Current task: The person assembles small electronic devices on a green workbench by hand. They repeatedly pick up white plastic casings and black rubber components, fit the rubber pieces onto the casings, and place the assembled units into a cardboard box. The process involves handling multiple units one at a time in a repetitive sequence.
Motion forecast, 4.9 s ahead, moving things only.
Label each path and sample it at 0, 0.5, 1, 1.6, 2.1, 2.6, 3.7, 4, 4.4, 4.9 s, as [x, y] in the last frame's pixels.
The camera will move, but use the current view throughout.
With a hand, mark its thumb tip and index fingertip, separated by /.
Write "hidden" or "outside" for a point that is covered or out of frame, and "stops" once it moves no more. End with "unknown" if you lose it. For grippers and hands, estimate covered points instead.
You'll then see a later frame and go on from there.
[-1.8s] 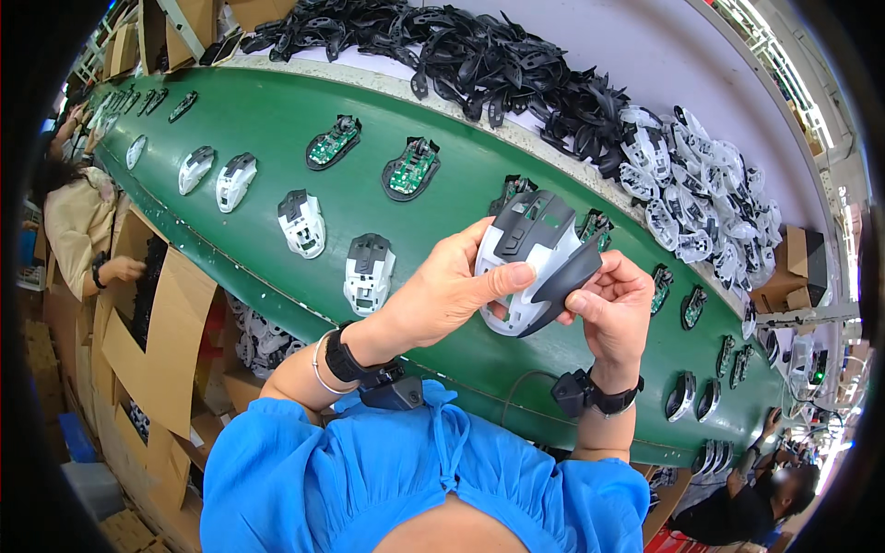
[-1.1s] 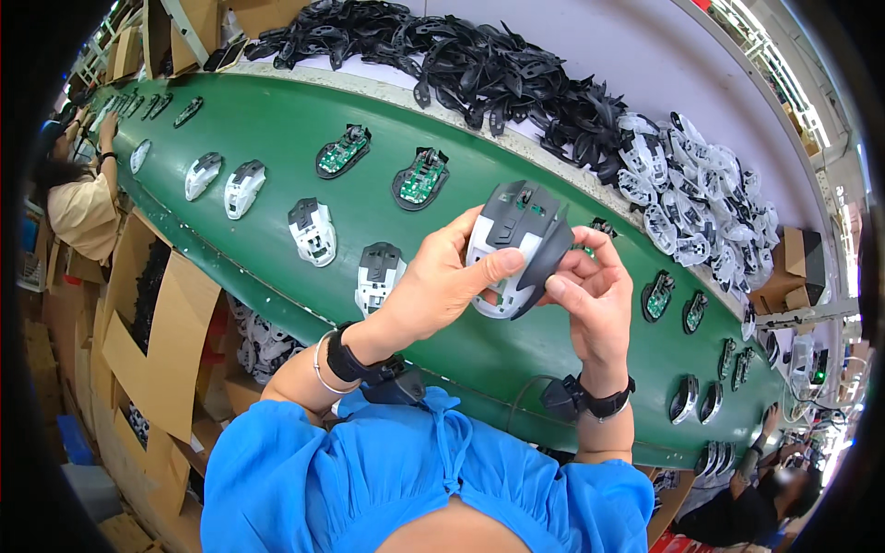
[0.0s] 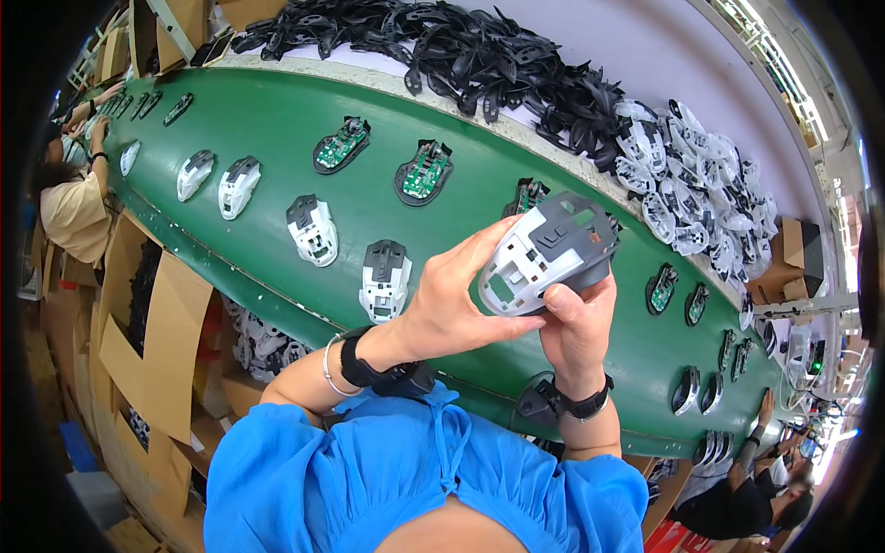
white and gray mouse casing: [546, 254] [520, 274] [511, 318] [512, 226] [395, 189] [386, 185] [452, 249] [456, 246] stops
black rubber side piece: [586, 275] [553, 309] [528, 367] [513, 263] hidden hidden hidden hidden hidden hidden
black rubber side piece: hidden hidden hidden hidden hidden [509, 92] [554, 259] [521, 277] [515, 270] [528, 273]
left hand: [531, 322]/[517, 213] [494, 335]/[519, 228] [479, 379]/[499, 269] [448, 235]/[480, 192] [375, 168]/[390, 165] [370, 162]/[385, 162] [445, 265]/[458, 197] [460, 274]/[456, 186] [479, 282]/[455, 186] [472, 259]/[464, 195]
right hand: [543, 293]/[563, 231] [521, 324]/[560, 228] [503, 385]/[537, 260] [498, 263]/[526, 190] [463, 118]/[472, 92] [525, 97]/[520, 96] [570, 247]/[567, 227] [528, 283]/[533, 255] [520, 279]/[532, 261] [533, 275]/[544, 262]

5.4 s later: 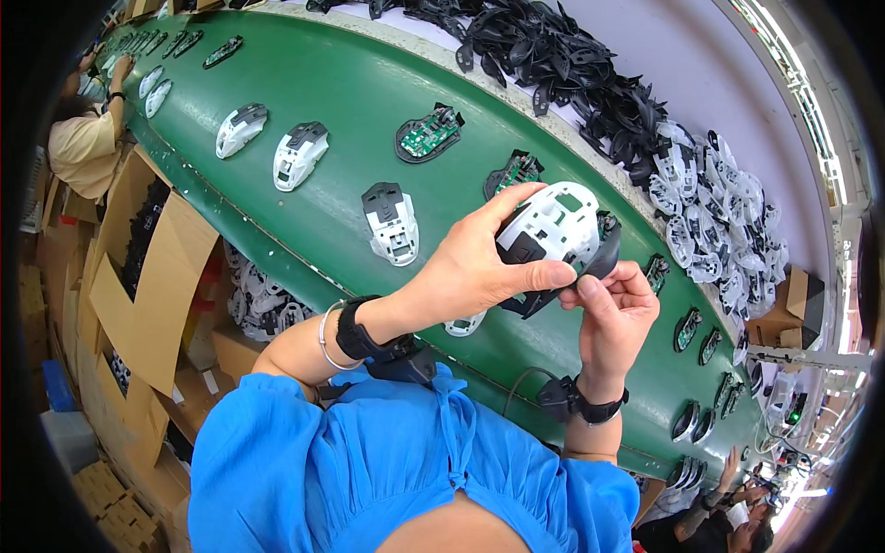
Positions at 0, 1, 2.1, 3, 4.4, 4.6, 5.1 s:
white and gray mouse casing: [548, 245] [697, 308] [603, 320] hidden [681, 426] stops
white and gray mouse casing: [465, 322] [465, 322] [465, 322] [461, 281] [499, 265] [526, 265] [531, 279]
black rubber side piece: [597, 263] [538, 335] [520, 302] hidden hidden hidden hidden
black rubber side piece: hidden hidden hidden hidden [601, 273] [577, 290] [556, 304]
left hand: [576, 276]/[544, 190] [509, 349]/[536, 243] [504, 326]/[511, 274] [451, 312]/[486, 296] [504, 290]/[498, 230] [524, 244]/[523, 225] [536, 278]/[527, 223]
right hand: [586, 281]/[601, 268] [553, 340]/[573, 244] [537, 312]/[533, 262] [685, 366]/[710, 355] [608, 287]/[603, 281] [591, 300]/[584, 283] [567, 317]/[575, 291]

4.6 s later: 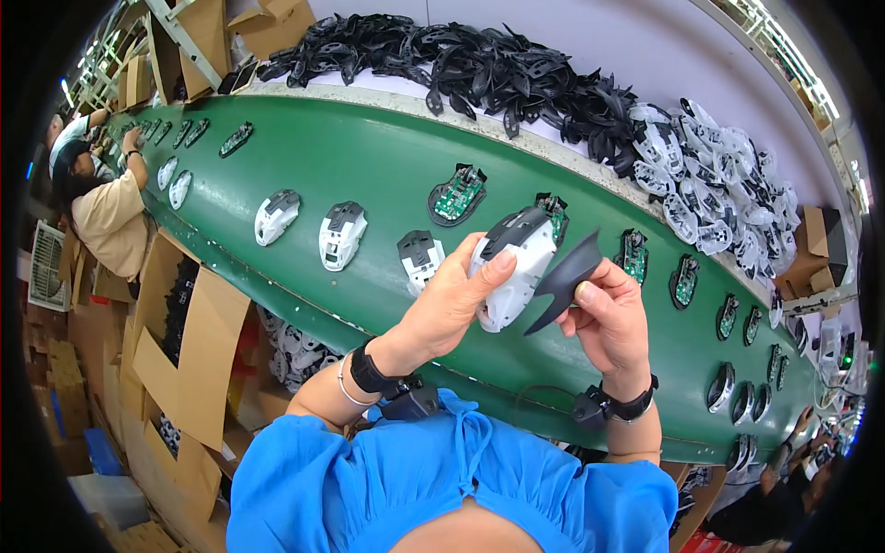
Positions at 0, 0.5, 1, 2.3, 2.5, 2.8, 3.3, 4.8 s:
white and gray mouse casing: [513, 267] [505, 275] [494, 260] [479, 313] [473, 328] [474, 257] [408, 254] [403, 180]
black rubber side piece: [566, 279] [549, 295] [539, 273] [472, 360] [463, 374] [474, 301] [414, 280] hidden
black rubber side piece: hidden hidden hidden hidden hidden hidden [494, 111] [538, 229]
left hand: [507, 251]/[513, 239] [515, 271]/[510, 235] [517, 323]/[482, 216] [451, 380]/[462, 270] [439, 386]/[456, 283] [456, 302]/[464, 218] [408, 244]/[443, 233] [460, 190]/[470, 159]
right hand: [580, 285]/[572, 272] [561, 303]/[564, 280] [535, 297]/[550, 252] [487, 375]/[501, 254] [475, 381]/[490, 272] [481, 302]/[509, 211] [485, 124]/[491, 113] [532, 252]/[536, 232]

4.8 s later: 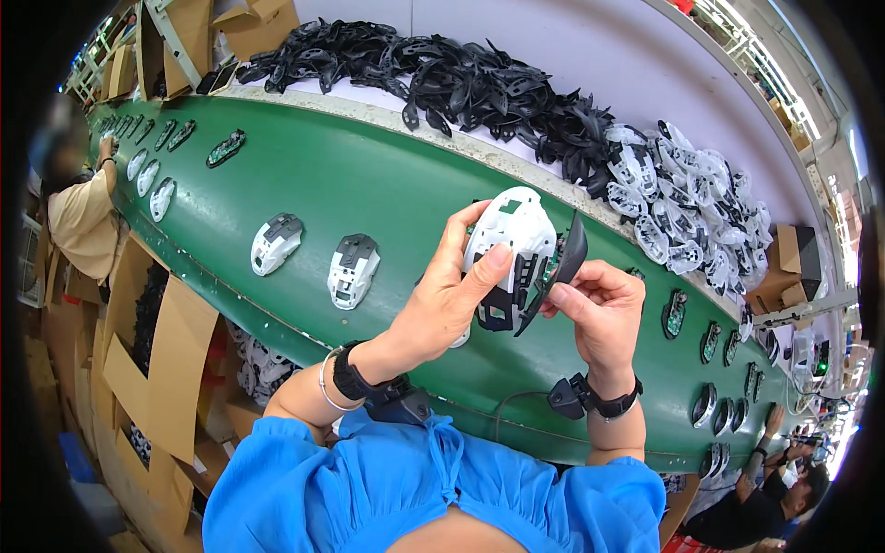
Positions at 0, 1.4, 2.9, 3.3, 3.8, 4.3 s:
white and gray mouse casing: [510, 259] [535, 319] [654, 375] [666, 388] [680, 404] [680, 404]
white and gray mouse casing: [458, 332] [458, 332] [458, 332] [434, 289] [415, 292] [457, 316]
black rubber side piece: [557, 272] [498, 360] hidden hidden hidden hidden
left hand: [503, 242]/[494, 205] [488, 362]/[493, 267] [493, 360]/[514, 321] [431, 323]/[444, 329] [415, 318]/[402, 277] [430, 340]/[452, 289]
right hand: [552, 292]/[555, 274] [511, 354]/[522, 271] [643, 386]/[672, 366] [608, 276]/[618, 257] [541, 154]/[545, 151] [583, 205]/[586, 191]

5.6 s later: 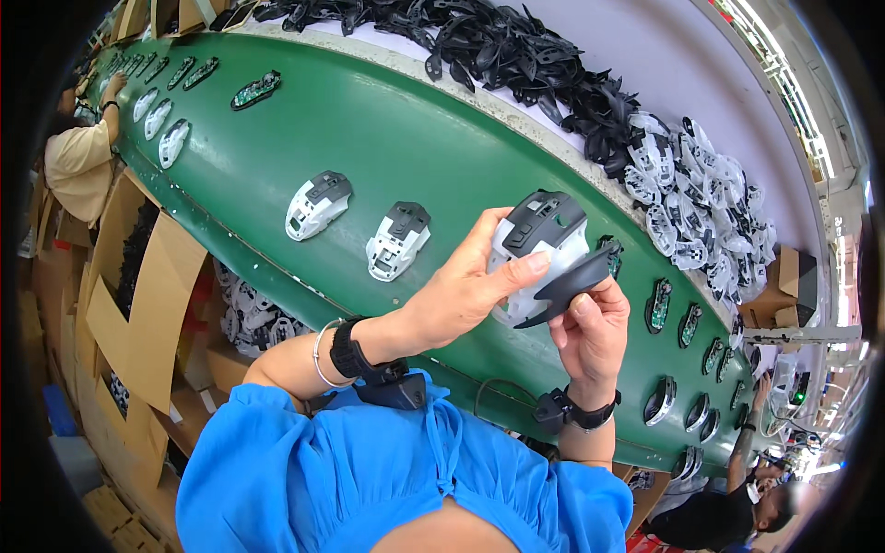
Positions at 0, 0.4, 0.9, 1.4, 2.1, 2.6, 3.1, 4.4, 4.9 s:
white and gray mouse casing: [538, 256] [533, 259] [531, 251] [540, 287] [549, 289] [494, 217] [456, 271] [508, 276] [521, 243]
black rubber side piece: [570, 285] [560, 285] [559, 276] [527, 329] hidden hidden hidden hidden hidden
black rubber side piece: hidden hidden hidden hidden hidden hidden hidden [575, 172] [583, 151]
left hand: [542, 251]/[536, 209] [542, 257]/[533, 215] [528, 316]/[515, 202] [500, 342]/[531, 240] [485, 342]/[509, 247] [435, 196]/[494, 220] [461, 277]/[471, 263] [484, 299]/[517, 220] [501, 266]/[519, 183]
right hand: [578, 297]/[573, 282] [564, 296]/[566, 288] [557, 290]/[561, 284] [534, 333]/[561, 220] [518, 335]/[558, 227] [480, 270]/[484, 210] [530, 81]/[528, 80] [595, 173]/[594, 150] [552, 191]/[554, 164]

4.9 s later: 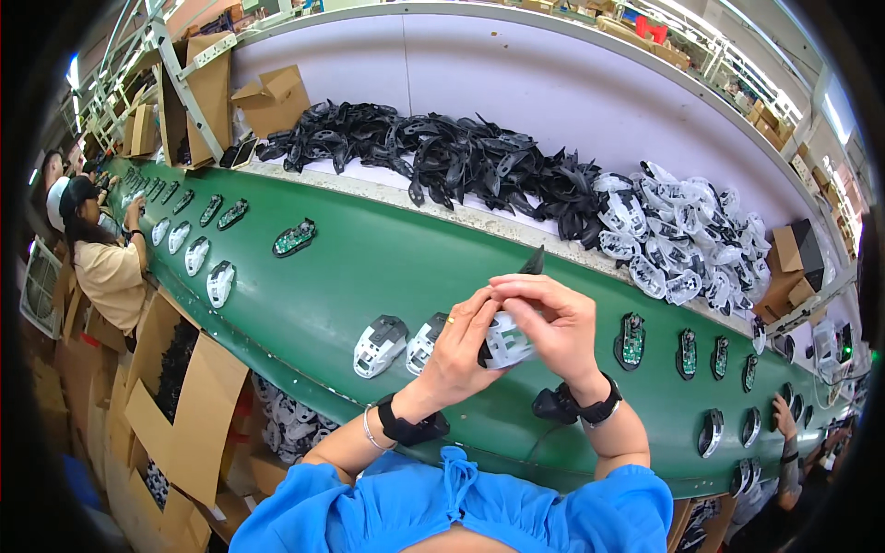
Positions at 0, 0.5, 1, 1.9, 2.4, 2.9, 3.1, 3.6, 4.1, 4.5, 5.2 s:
white and gray mouse casing: [507, 339] [483, 334] [431, 304] [406, 298] [444, 328] [447, 342] [453, 339] [468, 365] [658, 378] [667, 423] [667, 423]
white and gray mouse casing: [427, 341] [427, 341] [427, 341] [427, 341] [427, 341] [427, 341] [427, 341] [427, 341] [427, 341] [462, 345] [451, 336]
black rubber side piece: [532, 264] [522, 268] [525, 348] [501, 328] [461, 376] [456, 386] [457, 380] [471, 384] hidden hidden hidden
left hand: [503, 357]/[498, 297] [502, 378]/[487, 297] [472, 329]/[460, 276] [481, 365]/[442, 276] [464, 395]/[452, 302] [462, 398]/[448, 326] [465, 399]/[456, 319] [448, 410]/[463, 363] [460, 387]/[463, 331] [458, 373]/[474, 332] [446, 344]/[432, 304]
right hand: [518, 299]/[513, 280] [535, 279]/[531, 267] [534, 344]/[535, 319] [489, 348]/[512, 310] [463, 377]/[471, 299] [464, 384]/[470, 319] [474, 368]/[483, 315] [479, 388]/[474, 350] [663, 393]/[684, 378] [669, 380]/[690, 356] [566, 241]/[566, 235]

